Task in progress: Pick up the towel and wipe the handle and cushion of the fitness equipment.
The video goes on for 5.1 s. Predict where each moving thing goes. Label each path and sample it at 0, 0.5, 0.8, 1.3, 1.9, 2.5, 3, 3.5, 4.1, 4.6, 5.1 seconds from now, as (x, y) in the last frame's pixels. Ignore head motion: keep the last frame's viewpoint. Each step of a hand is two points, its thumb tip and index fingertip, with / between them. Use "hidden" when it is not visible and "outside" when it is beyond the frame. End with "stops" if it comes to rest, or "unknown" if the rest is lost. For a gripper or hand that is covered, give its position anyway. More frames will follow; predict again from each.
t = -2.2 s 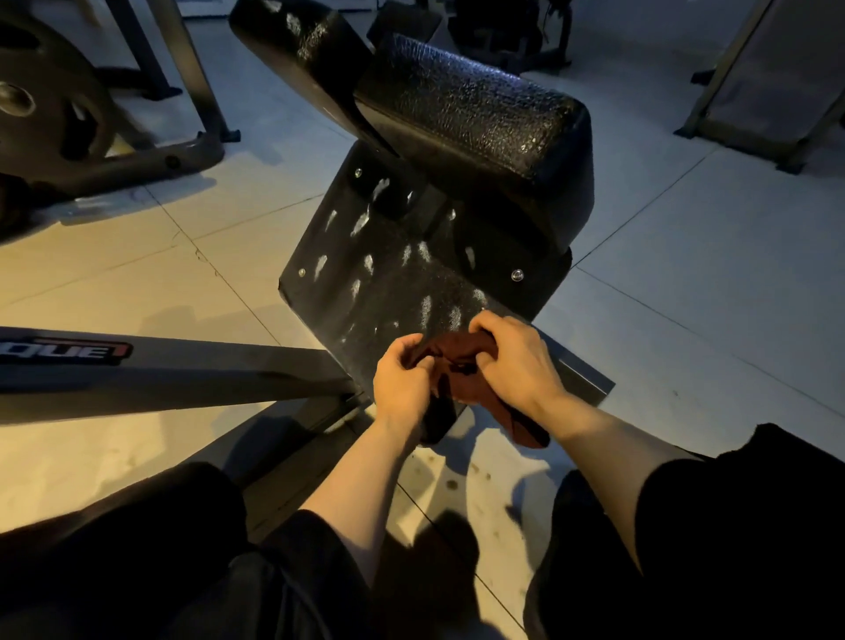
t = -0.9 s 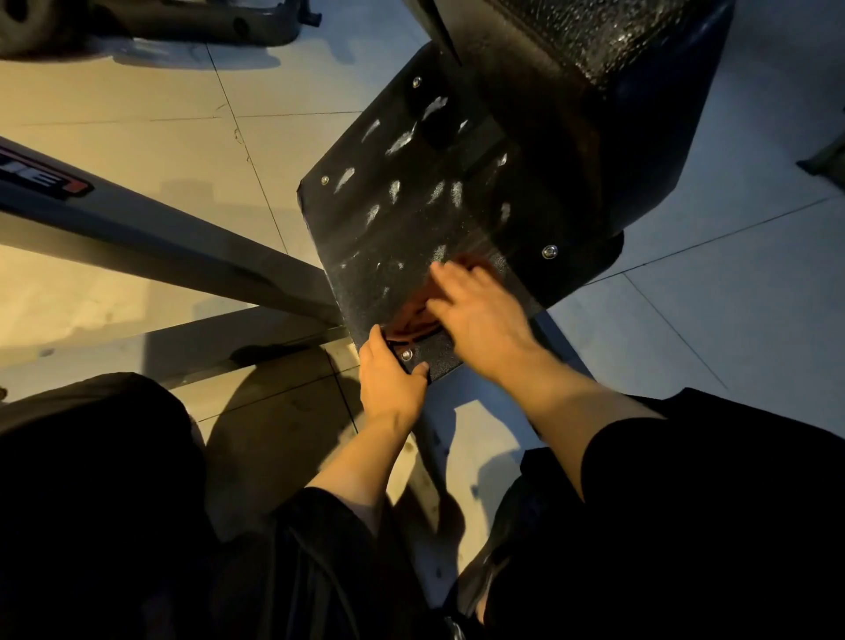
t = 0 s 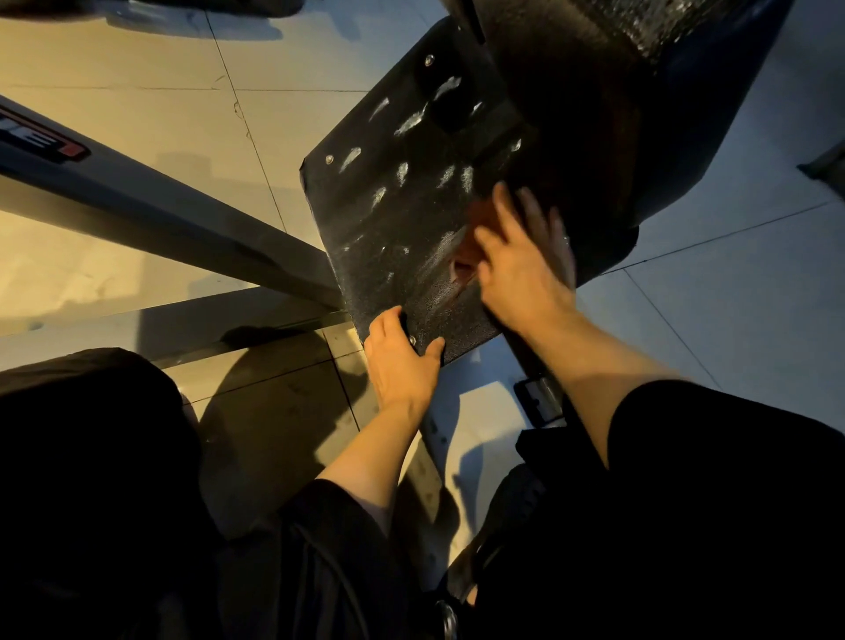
dark red towel: (499, 244) (447, 274) (512, 210) (462, 246) (446, 261) (456, 243) (490, 213) (393, 285) (403, 246) (367, 284) (396, 276)
left hand: (437, 339)/(398, 307) (431, 328)/(405, 299) (435, 329)/(408, 302) (435, 325)/(406, 299) (428, 326)/(402, 304) (432, 319)/(402, 297) (422, 315)/(397, 300) (375, 344)/(358, 327) (373, 340)/(357, 325) (366, 340)/(348, 322) (389, 353)/(366, 331)
right hand: (487, 261)/(483, 220) (433, 309)/(419, 275) (496, 230)/(505, 183) (452, 268)/(441, 230) (429, 289)/(414, 252) (443, 276)/(429, 229) (487, 239)/(478, 185) (367, 320)/(358, 282) (395, 262)/(381, 234) (349, 316)/(331, 290) (388, 312)/(370, 273)

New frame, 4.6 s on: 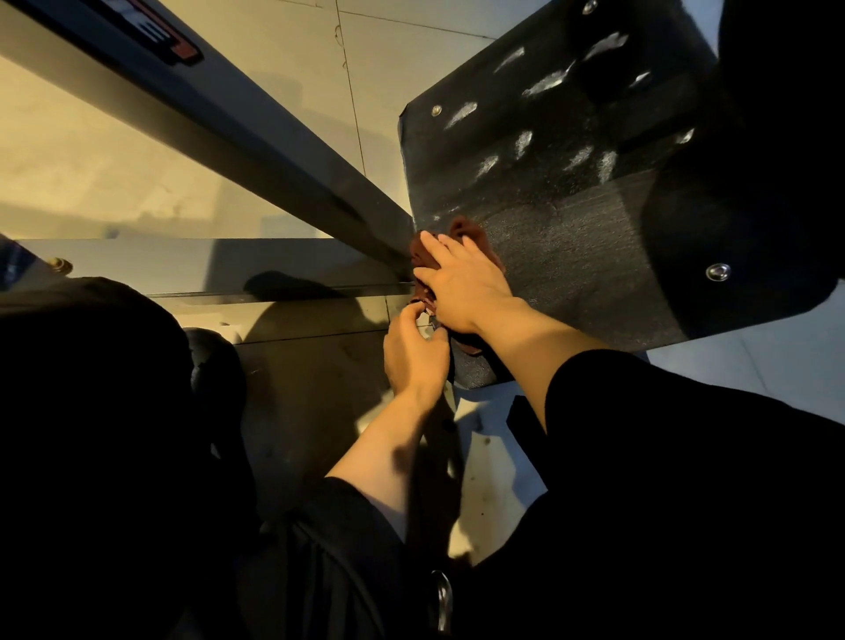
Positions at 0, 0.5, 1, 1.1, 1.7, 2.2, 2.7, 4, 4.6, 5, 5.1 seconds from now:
dark red towel: (453, 264) (491, 263) (578, 244) (548, 265) (591, 255) (546, 323) (599, 275) (556, 224) (520, 217) (598, 128) (562, 126)
left hand: (440, 325)/(423, 300) (463, 346)/(441, 315) (481, 336)/(456, 301) (481, 335)/(455, 293) (497, 317)/(486, 274) (542, 277)/(550, 233) (517, 255)/(536, 199) (501, 247)/(510, 166) (475, 228)/(477, 154) (488, 195)/(470, 145) (472, 209)/(459, 151)
right hand: (427, 296)/(412, 262) (474, 302)/(462, 254) (563, 289)/(562, 227) (523, 315)/(521, 252) (568, 307)/(577, 244) (572, 319)/(562, 248) (518, 291)/(545, 226) (504, 218)/(521, 166) (473, 218)/(487, 161) (542, 143)/(602, 88) (506, 145)/(550, 91)

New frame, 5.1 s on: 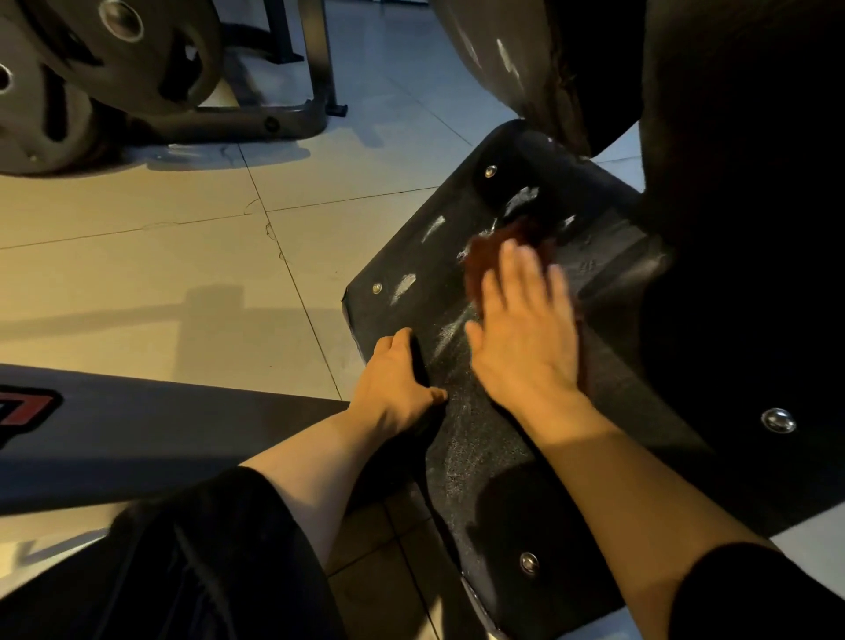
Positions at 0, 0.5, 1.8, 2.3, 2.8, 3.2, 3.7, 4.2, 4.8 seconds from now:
dark red towel: (512, 284) (534, 285) (453, 269) (423, 299) (398, 316) (440, 271) (405, 338) (423, 357) (484, 386)
left hand: (448, 386)/(413, 326) (470, 359)/(424, 290) (428, 348)/(382, 297) (425, 368)/(381, 323) (421, 377)/(381, 331) (407, 384)/(376, 327) (374, 389)/(353, 322) (407, 431)/(378, 344) (462, 485)/(425, 378)
right hand: (462, 317)/(487, 254) (507, 275)/(533, 212) (418, 253)/(423, 207) (417, 266)/(409, 222) (376, 314)/(367, 274) (428, 275)/(421, 221) (403, 322)/(386, 279) (426, 346)/(403, 306) (495, 379)/(467, 327)

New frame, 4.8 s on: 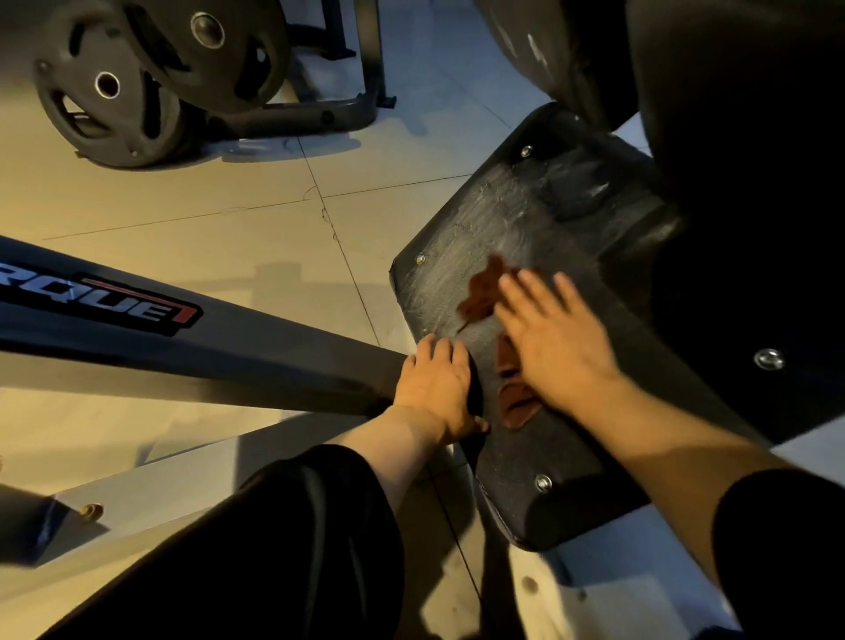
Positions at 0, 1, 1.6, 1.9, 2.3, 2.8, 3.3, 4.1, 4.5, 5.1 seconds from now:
dark red towel: (510, 338) (539, 433) (553, 438) (526, 468) (498, 416) (560, 426) (545, 454) (574, 416) (595, 397) (603, 291)
left hand: (488, 421)/(459, 333) (539, 473)/(494, 397) (522, 493)/(494, 427) (526, 432)/(531, 419) (506, 429)/(498, 377) (601, 458)/(594, 406) (563, 427)/(547, 394) (602, 392)/(584, 347) (620, 409)/(635, 354) (596, 291)/(622, 249)
right hand: (520, 331)/(497, 287) (534, 455)/(525, 386) (568, 492)/(549, 420) (525, 509)/(510, 417) (567, 452)/(579, 355) (623, 479)/(631, 416) (632, 490)/(641, 427) (697, 461)/(731, 399) (686, 452)/(714, 399) (668, 377)/(717, 314)

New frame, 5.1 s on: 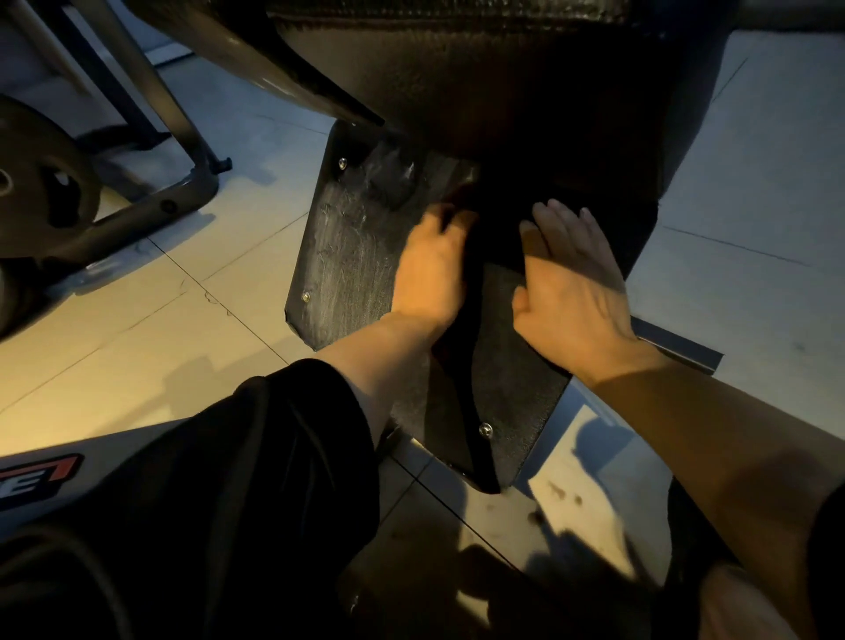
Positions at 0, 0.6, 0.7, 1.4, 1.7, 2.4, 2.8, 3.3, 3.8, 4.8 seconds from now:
dark red towel: (452, 251) (423, 206) (422, 201) (428, 211) (399, 208) (438, 230) (461, 246) (423, 208) (438, 221) (421, 206)
left hand: (446, 254)/(447, 211) (442, 229)/(461, 169) (419, 216)/(427, 154) (422, 232)/(433, 180) (428, 194)/(419, 164) (449, 213)/(439, 170) (476, 225)/(471, 186) (436, 209)/(417, 160) (427, 204)/(402, 179) (444, 207)/(453, 180)
right hand: (528, 294)/(533, 229) (479, 272)/(494, 202) (480, 273)/(497, 203) (480, 272)/(493, 202) (477, 269)/(487, 196) (499, 284)/(498, 215) (514, 303)/(517, 236) (502, 286)/(512, 235) (496, 288)/(511, 238) (475, 292)/(484, 228)

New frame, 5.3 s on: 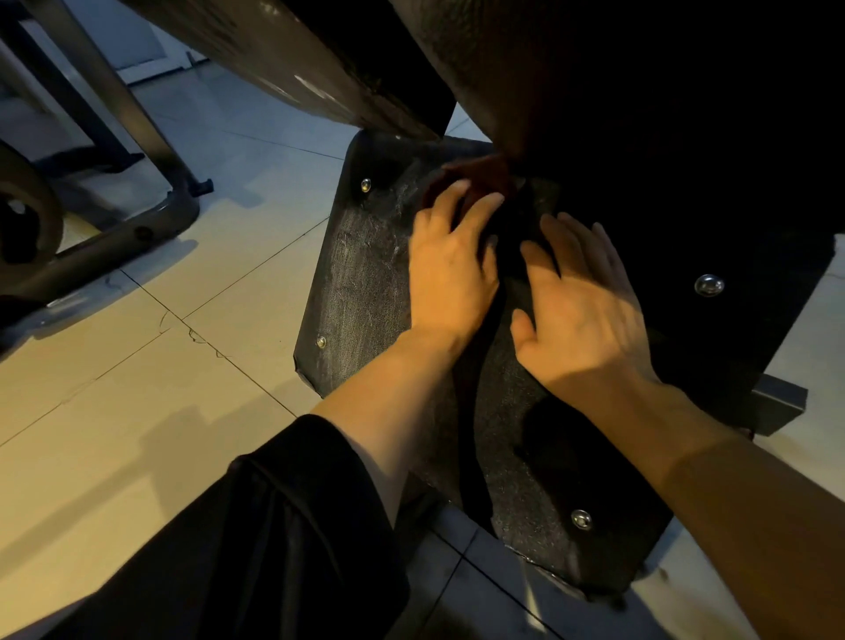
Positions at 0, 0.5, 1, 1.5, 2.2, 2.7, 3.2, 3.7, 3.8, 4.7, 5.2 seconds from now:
dark red towel: (465, 211) (459, 206) (410, 225) (395, 221) (385, 222) (408, 203) (379, 202) (418, 202) (448, 205) (622, 327) (577, 347)
left hand: (488, 234)/(492, 190) (453, 225)/(463, 185) (401, 212)/(389, 175) (392, 213)/(382, 174) (391, 228)/(375, 193) (424, 224)/(419, 179) (379, 204)/(371, 158) (438, 216)/(431, 168) (463, 222)/(457, 171) (594, 329)/(595, 259) (588, 334)/(574, 278)
right hand: (529, 314)/(543, 246) (504, 304)/(516, 241) (458, 300)/(464, 233) (457, 313)/(467, 255) (459, 294)/(469, 228) (453, 302)/(463, 235) (472, 314)/(477, 253) (525, 333)/(527, 267) (548, 340)/(553, 272) (676, 395)/(692, 300) (671, 392)/(686, 315)

